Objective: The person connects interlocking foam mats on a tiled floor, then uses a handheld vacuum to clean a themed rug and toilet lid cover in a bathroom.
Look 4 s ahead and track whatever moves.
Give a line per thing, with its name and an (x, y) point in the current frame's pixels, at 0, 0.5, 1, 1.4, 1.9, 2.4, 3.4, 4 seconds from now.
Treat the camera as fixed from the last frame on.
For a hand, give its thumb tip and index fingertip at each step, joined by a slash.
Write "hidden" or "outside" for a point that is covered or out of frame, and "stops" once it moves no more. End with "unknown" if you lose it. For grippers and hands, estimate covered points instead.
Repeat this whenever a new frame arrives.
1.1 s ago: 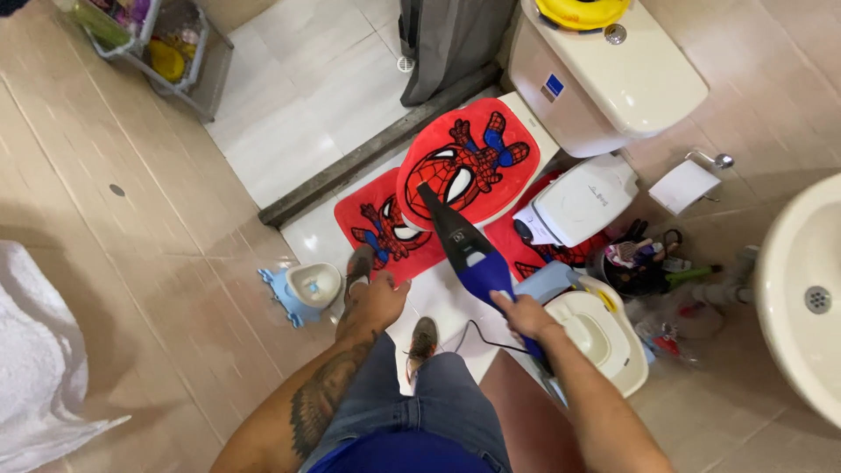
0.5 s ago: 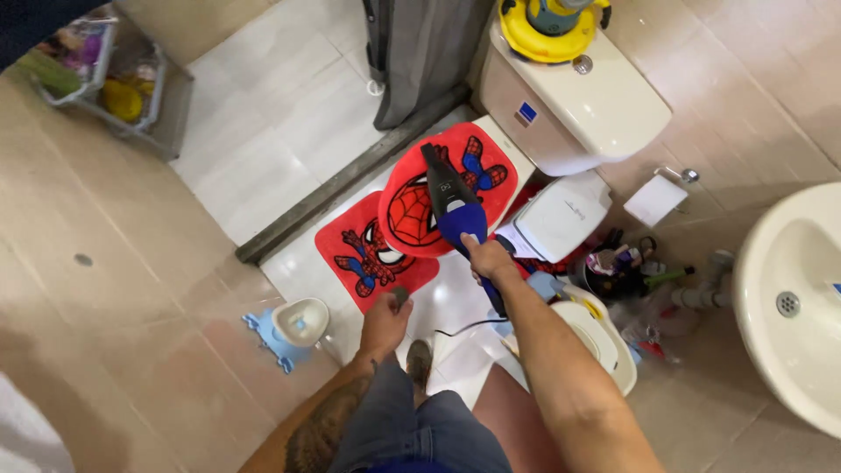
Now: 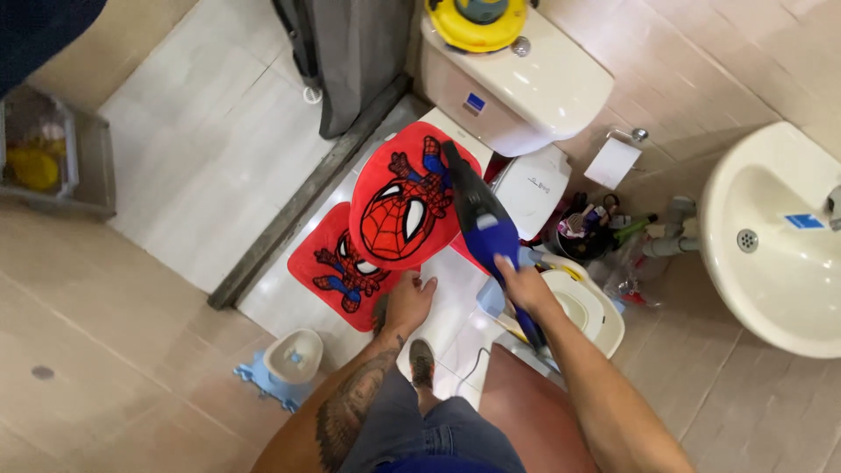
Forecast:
blue and black handheld vacuum: (488, 233) (491, 223) (487, 201) (482, 195) (554, 254) (569, 218) (495, 272) (443, 356)
left hand: (433, 279)/(417, 276) (416, 270)/(399, 269) (407, 265)/(391, 262) (417, 271)/(400, 267) (458, 279)/(440, 273) (464, 281)/(449, 273) (436, 282)/(420, 277) (428, 389)/(411, 384)
right hand: (498, 259)/(511, 298) (498, 242)/(497, 274) (495, 209)/(484, 235) (491, 208)/(484, 234) (574, 314)/(561, 344) (565, 249)/(552, 278) (510, 303)/(507, 334) (452, 380)/(463, 408)

